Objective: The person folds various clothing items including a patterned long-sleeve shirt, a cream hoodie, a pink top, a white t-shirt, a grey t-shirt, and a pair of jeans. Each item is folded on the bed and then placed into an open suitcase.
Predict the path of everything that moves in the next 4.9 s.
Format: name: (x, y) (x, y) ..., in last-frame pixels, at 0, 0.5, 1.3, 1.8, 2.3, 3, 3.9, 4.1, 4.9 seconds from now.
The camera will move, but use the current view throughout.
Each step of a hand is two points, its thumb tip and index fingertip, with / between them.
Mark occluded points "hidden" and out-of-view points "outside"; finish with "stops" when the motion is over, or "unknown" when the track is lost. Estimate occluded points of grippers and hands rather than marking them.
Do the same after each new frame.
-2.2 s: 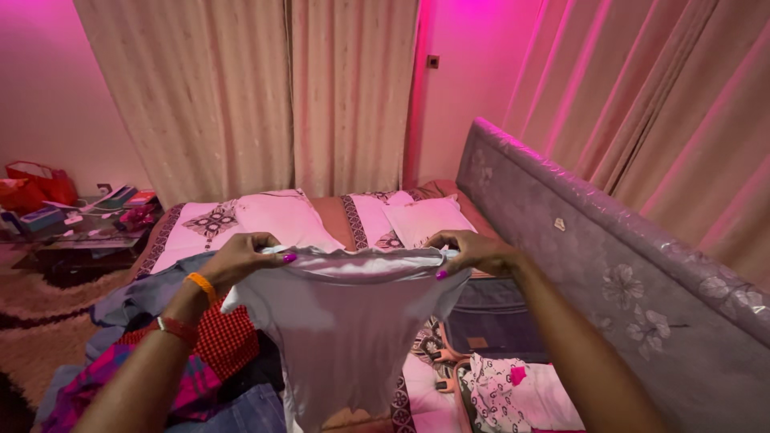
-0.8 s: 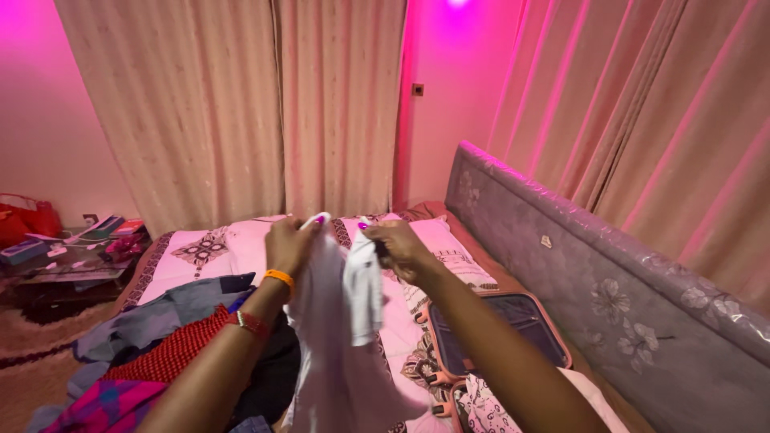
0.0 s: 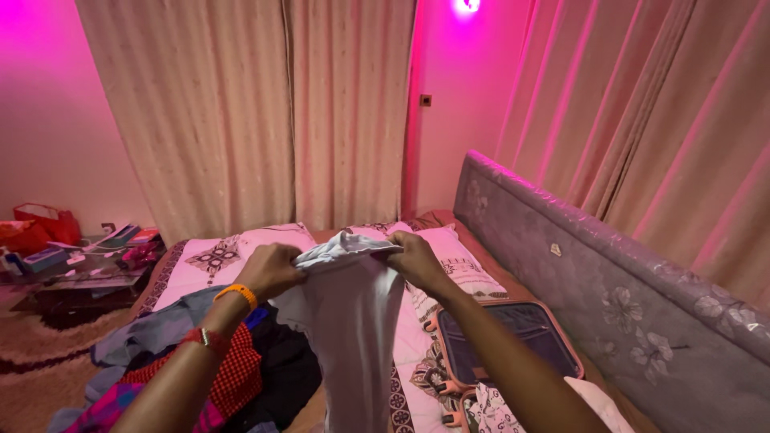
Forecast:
light grey t-shirt: (351, 325) (364, 292) (364, 329) (353, 286) (360, 362) (355, 395) outside outside outside
left hand: (302, 277)/(294, 270) (336, 298)/(342, 291) (334, 295)/(317, 257) (324, 250)/(328, 250) (331, 329)/(320, 341) (331, 417)/(314, 396) outside/(343, 411) outside/(350, 423) outside
right hand: (380, 257)/(383, 254) (380, 281)/(381, 288) (392, 283)/(391, 264) (393, 253)/(399, 250) (377, 322)/(392, 321) (382, 404)/(383, 402) (369, 431)/(372, 406) outside/(362, 419) outside

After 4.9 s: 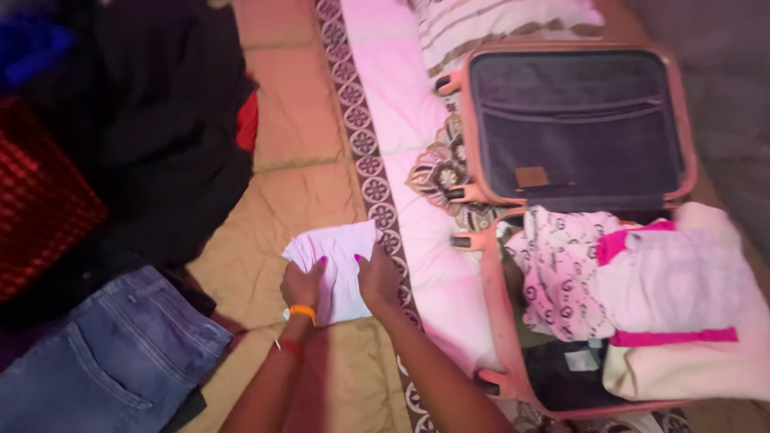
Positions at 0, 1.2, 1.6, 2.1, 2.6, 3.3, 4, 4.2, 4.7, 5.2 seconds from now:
light grey t-shirt: (338, 271) (645, 283) (601, 282) (569, 271) stops
blue denim jeans: (99, 364) (99, 364) (99, 364) (99, 364) (73, 378) outside (219, 246) (243, 241) (298, 209) (262, 227)
left hand: (325, 257)/(302, 271) (580, 294)/(568, 252) (557, 299)/(537, 258) (343, 305)/(330, 283) (124, 388)/(111, 363) outside unknown
right hand: (357, 257)/(375, 249) (594, 277)/(616, 245) (579, 271)/(604, 238) (391, 278)/(406, 241) (191, 328)/(219, 294) unknown

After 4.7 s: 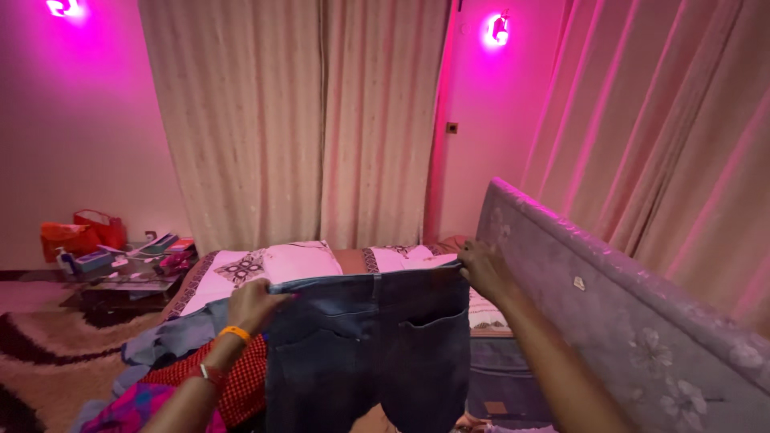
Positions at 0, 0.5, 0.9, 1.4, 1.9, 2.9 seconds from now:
blue denim jeans: (371, 355) (358, 375) (368, 349) (360, 352) (373, 400) (362, 397)
left hand: (295, 295)/(271, 300) (349, 309)/(356, 304) (291, 358)/(282, 336) (279, 324)/(275, 309) (263, 381)/(273, 371) (348, 423)/(340, 403)
right hand: (463, 272)/(462, 262) (350, 320)/(351, 308) (383, 260)/(378, 249) (443, 280)/(445, 271) (455, 333)/(454, 332) (390, 404)/(394, 381)

